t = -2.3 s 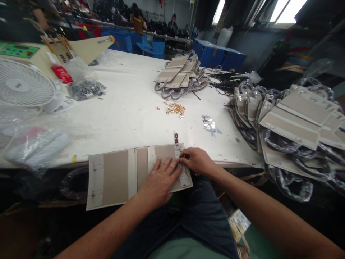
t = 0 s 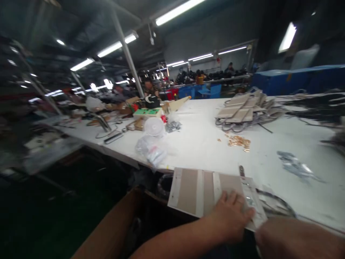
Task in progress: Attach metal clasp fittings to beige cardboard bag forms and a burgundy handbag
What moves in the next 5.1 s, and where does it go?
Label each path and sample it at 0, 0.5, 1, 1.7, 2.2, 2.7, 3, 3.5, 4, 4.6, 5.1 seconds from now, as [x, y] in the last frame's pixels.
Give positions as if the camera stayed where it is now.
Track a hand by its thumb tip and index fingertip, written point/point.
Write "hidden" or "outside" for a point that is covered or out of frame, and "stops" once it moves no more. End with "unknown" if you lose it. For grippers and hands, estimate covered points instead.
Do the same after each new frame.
burgundy handbag panel with beige backing: [215, 196] [203, 170] [241, 197] [259, 199] [260, 202] [250, 202] [246, 194] stops
tape-wrapped hand tool: hidden hidden hidden [336, 219] [319, 223] [304, 223] [307, 220] [303, 216] [262, 155] [237, 161] [236, 162]
left hand: [245, 229]/[251, 208] [197, 164]/[196, 150] [219, 169]/[228, 164] [235, 178]/[235, 172] [235, 172]/[236, 173] [233, 178]/[229, 178] [230, 170]/[229, 171] stops

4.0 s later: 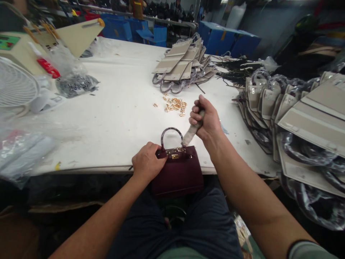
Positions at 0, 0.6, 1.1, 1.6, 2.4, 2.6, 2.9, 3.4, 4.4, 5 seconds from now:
burgundy handbag panel with beige backing: [177, 173] [176, 174] [176, 175] [175, 176] hidden outside [204, 203] [208, 182] [214, 178] [211, 183]
tape-wrapped hand tool: [192, 130] [169, 139] [168, 139] [207, 163] hidden [280, 201] [194, 162] [195, 136] [167, 168] [170, 163]
right hand: [196, 95]/[194, 106] [160, 113]/[162, 120] [158, 115]/[160, 123] [195, 136]/[196, 147] unknown

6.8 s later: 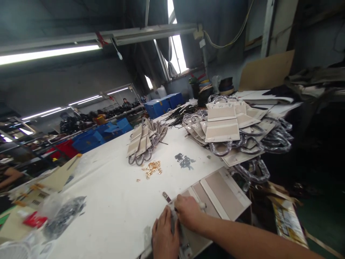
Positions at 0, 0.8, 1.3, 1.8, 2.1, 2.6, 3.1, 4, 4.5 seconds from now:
burgundy handbag panel with beige backing: [208, 207] [204, 211] [208, 215] [207, 216] [204, 213] [206, 214] [208, 214] [209, 211] hidden
tape-wrapped hand tool: [200, 206] [184, 181] [207, 163] [194, 166] [185, 168] [174, 200] [176, 201] [172, 194] [159, 197]
small silver metal plate: hidden hidden hidden hidden [183, 171] [173, 207] [175, 208] [176, 209] hidden
left hand: [173, 221]/[170, 209] [174, 221]/[171, 207] [175, 227]/[171, 210] [177, 228]/[171, 212] [176, 225]/[171, 210] [177, 224]/[170, 209] [170, 213]/[167, 205] [173, 206]/[174, 210] unknown
right hand: [179, 210]/[178, 209] [182, 185]/[183, 184] [194, 169]/[194, 171] unknown

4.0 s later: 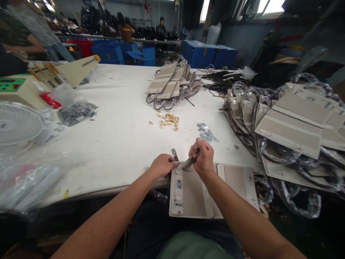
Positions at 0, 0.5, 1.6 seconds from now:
tape-wrapped hand tool: [191, 160] [180, 157] [178, 158]
right hand: [198, 138]/[200, 150] [171, 145]/[179, 160] [169, 149]/[177, 163]

